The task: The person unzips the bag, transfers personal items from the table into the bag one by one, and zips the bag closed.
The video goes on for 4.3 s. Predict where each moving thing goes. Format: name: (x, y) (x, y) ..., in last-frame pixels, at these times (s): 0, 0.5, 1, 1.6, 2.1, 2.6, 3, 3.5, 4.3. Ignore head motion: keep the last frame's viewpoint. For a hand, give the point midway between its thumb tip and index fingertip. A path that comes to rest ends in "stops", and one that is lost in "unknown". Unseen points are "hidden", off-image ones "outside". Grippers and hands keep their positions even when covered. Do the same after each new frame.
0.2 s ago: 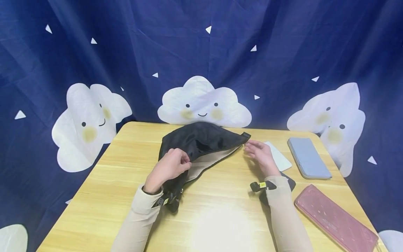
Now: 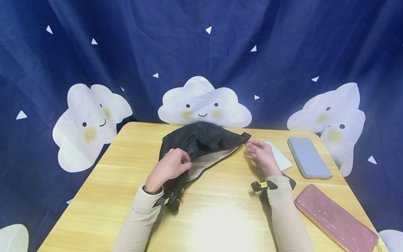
right hand: (248, 144) (257, 143) (281, 145) (312, 154) (327, 163) (326, 169) (324, 173) (319, 179) (324, 173)

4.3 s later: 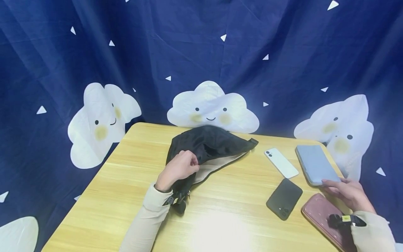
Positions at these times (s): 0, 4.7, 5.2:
light blue wallet: (317, 166) (301, 161) hidden
right hand: (331, 182) (324, 175) unknown

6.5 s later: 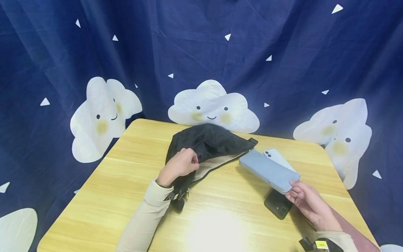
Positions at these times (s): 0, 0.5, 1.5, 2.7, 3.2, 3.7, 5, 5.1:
light blue wallet: (269, 171) (261, 174) (247, 176) (231, 172) (227, 171) (224, 171) (223, 168) (223, 167)
right hand: (289, 183) (282, 187) (269, 187) (247, 180) (239, 179) (234, 179) (232, 176) (231, 175)

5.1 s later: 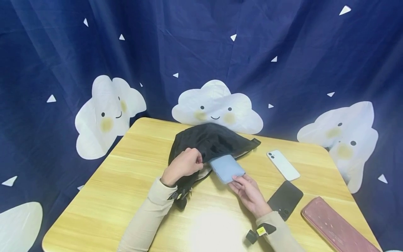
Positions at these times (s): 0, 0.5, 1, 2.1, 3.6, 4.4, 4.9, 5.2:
light blue wallet: (225, 167) (223, 166) (219, 166) (212, 166) hidden hidden hidden hidden
right hand: (234, 176) (230, 175) (227, 170) (225, 171) (210, 165) (213, 168) (224, 172) (235, 176)

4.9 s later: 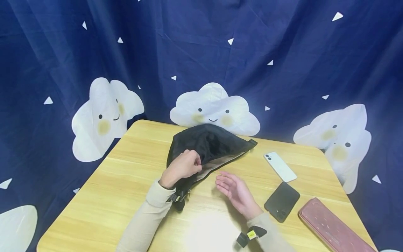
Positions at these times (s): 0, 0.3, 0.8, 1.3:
right hand: (222, 174) (233, 177) (255, 181) (288, 189)

